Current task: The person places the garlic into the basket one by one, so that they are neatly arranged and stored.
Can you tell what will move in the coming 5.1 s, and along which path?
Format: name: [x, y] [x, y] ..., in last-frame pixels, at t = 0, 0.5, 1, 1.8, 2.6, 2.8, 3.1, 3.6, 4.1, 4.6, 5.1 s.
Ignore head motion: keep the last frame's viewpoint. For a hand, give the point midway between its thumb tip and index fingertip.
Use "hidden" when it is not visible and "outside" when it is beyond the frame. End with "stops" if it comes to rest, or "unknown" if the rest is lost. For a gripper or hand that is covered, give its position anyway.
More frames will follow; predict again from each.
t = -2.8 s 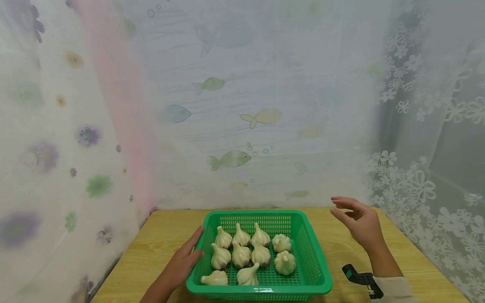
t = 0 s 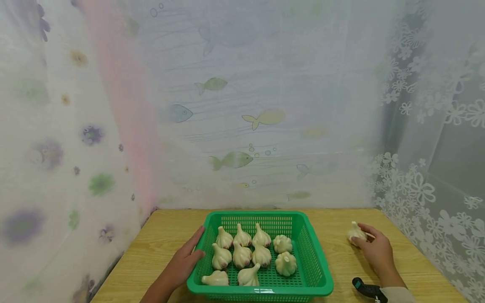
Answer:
white garlic bulb: [356, 234] [356, 233] [348, 227] [331, 220] [315, 222] [309, 226] [301, 232] [289, 249] [282, 262] [275, 271] [271, 275]
right hand: [352, 230] [352, 228] [346, 222] [330, 216] [315, 217] [309, 221] [301, 229] [288, 244] [279, 255] [272, 265] [265, 269]

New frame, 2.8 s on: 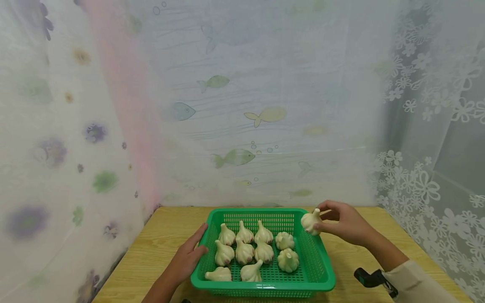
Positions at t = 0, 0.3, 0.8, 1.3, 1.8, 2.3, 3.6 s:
white garlic bulb: [311, 223] [304, 230] [292, 246] [284, 259] [277, 268] [273, 271] hidden
right hand: [312, 219] [303, 226] [291, 241] [281, 252] [274, 261] [268, 266] unknown

